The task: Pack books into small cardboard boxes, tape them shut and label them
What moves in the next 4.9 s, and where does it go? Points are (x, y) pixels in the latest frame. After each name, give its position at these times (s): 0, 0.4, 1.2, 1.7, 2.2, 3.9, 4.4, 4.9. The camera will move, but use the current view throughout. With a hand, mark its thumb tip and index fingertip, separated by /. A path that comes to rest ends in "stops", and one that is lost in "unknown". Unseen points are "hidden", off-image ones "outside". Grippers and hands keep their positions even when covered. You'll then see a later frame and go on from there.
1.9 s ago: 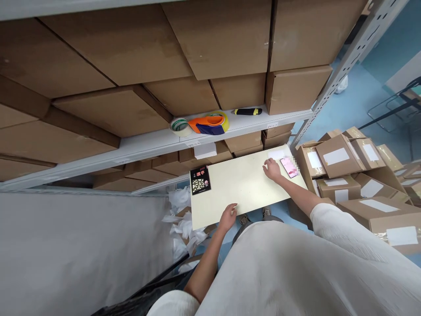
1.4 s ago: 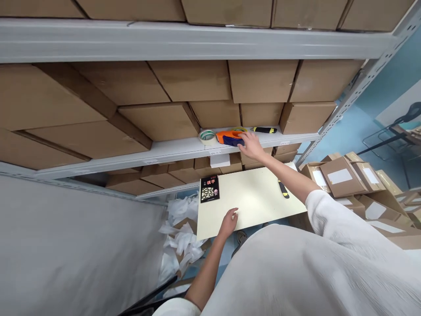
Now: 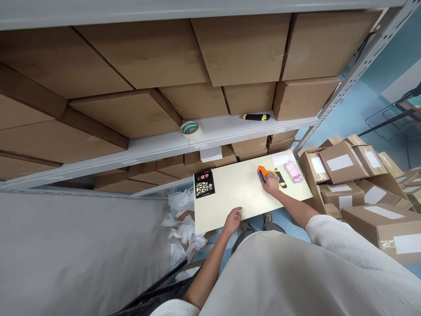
translucent white wrapping sheet: hidden hidden hidden hidden (209, 258) (218, 235) (218, 237) (193, 260)
left hand: (241, 212)/(243, 209) (238, 215)/(241, 211) (227, 206)/(230, 201) (213, 226)/(215, 220) (197, 268)/(196, 260) (219, 243)/(217, 237) (220, 246)/(219, 240) unknown
right hand: (264, 182)/(264, 179) (265, 181)/(265, 176) (246, 184)/(245, 182) (231, 200)/(228, 200) (221, 220)/(219, 221) (230, 228)/(228, 226) (226, 233)/(224, 232) (198, 258)/(193, 259)

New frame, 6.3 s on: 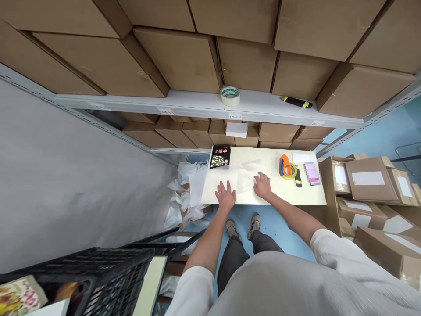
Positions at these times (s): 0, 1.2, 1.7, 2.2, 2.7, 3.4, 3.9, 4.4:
small black book: (220, 157) (219, 157) (218, 157) (223, 153) (229, 148) (240, 176) stops
translucent white wrapping sheet: (227, 184) (219, 184) (219, 183) (220, 184) (222, 183) (222, 177) (226, 178) (228, 178)
left hand: (233, 191)/(227, 182) (220, 181)/(220, 172) (220, 182)/(220, 172) (218, 185)/(220, 176) (223, 184)/(221, 174) (234, 187)/(234, 176) (234, 189)/(234, 178) (242, 187)/(246, 179)
right hand: (256, 184)/(255, 177) (225, 164)/(229, 162) (224, 163)/(227, 163) unknown

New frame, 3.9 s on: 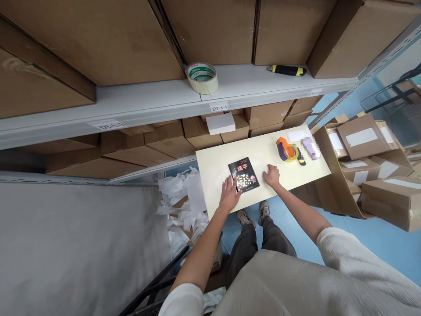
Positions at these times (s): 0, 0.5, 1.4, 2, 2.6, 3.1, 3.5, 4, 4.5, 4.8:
small black book: (243, 176) (243, 173) (242, 173) (246, 167) (232, 176) (232, 176) (241, 172) (255, 166) stops
translucent white wrapping sheet: (227, 181) (230, 180) (226, 180) (228, 177) (223, 178) (223, 178) (232, 174) (245, 169) stops
left hand: (241, 189)/(236, 177) (249, 185)/(250, 174) (246, 184)/(246, 174) (248, 175)/(248, 168) (224, 180)/(226, 180) (224, 183)/(218, 176) (236, 183)/(234, 175) (253, 177)/(251, 171) (258, 177)/(259, 171) (267, 178)/(268, 172)
right hand: (265, 172)/(267, 166) (260, 171)/(264, 164) (254, 175)/(253, 170) (249, 167)/(252, 167) (244, 175)/(243, 173) (243, 176)/(243, 173) (252, 172)/(252, 170) (265, 167)/(263, 164) (288, 162)/(284, 160) (298, 160)/(297, 157)

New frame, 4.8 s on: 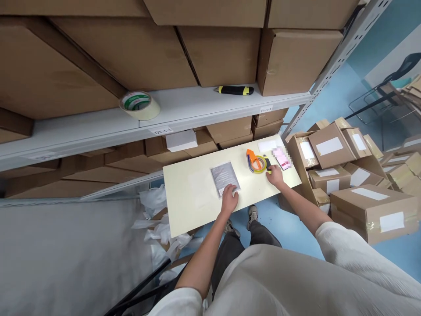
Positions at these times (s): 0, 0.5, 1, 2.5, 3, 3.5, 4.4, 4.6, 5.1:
black and yellow utility knife: (268, 164) (270, 162) (236, 174) hidden (196, 216) (192, 192) (227, 109) (229, 102) (228, 97)
left hand: (234, 193)/(237, 187) (237, 194)/(239, 189) (217, 198)/(219, 193) (187, 214)/(189, 205) (187, 216)/(190, 207) (189, 215)/(191, 208) (207, 194)/(206, 186) (210, 192)/(209, 185) (213, 191)/(212, 183)
right hand: (268, 173)/(268, 170) (270, 168)/(273, 163) (236, 180)/(234, 176) unknown

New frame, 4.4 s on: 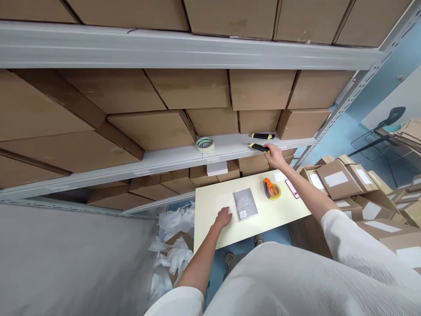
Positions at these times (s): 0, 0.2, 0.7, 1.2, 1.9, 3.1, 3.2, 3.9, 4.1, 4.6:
small black book: (245, 204) (245, 204) (245, 204) (246, 201) (246, 202) (227, 210) (227, 211) (215, 206) (210, 204) (208, 203)
translucent white wrapping sheet: (237, 205) (237, 205) (237, 205) (242, 204) (245, 203) (228, 210) (229, 211) (216, 206) (212, 204) (209, 203)
black and yellow utility knife: (259, 147) (259, 143) (258, 140) (265, 140) stops
left hand: (230, 214)/(229, 208) (233, 213)/(232, 207) (236, 212)/(235, 205) (238, 213)/(239, 208) (242, 215)/(242, 208) (220, 221)/(218, 216) (220, 222)/(220, 217) (209, 222)/(208, 216) (205, 223)/(206, 214) (206, 224)/(207, 215)
right hand: (265, 153)/(262, 148) (266, 147)/(262, 144) (266, 144)/(260, 141) (256, 186)/(250, 185) (252, 202)/(254, 197) (239, 213)/(238, 210) (238, 214)/(238, 210) (225, 210)/(225, 207) (220, 206)/(221, 203) (221, 207)/(221, 202)

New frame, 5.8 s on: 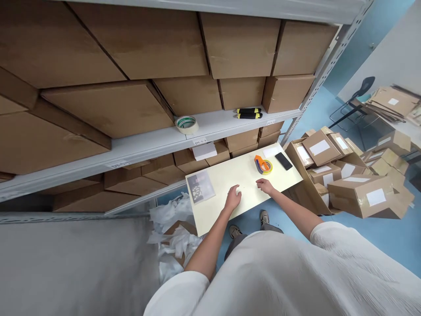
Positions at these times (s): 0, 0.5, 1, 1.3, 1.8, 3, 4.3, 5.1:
left hand: (239, 193)/(240, 186) (241, 196)/(239, 190) (225, 252)/(220, 245) outside outside unknown
right hand: (258, 185)/(256, 183) (257, 184)/(255, 183) (234, 223)/(232, 223) (218, 296)/(215, 295) outside unknown

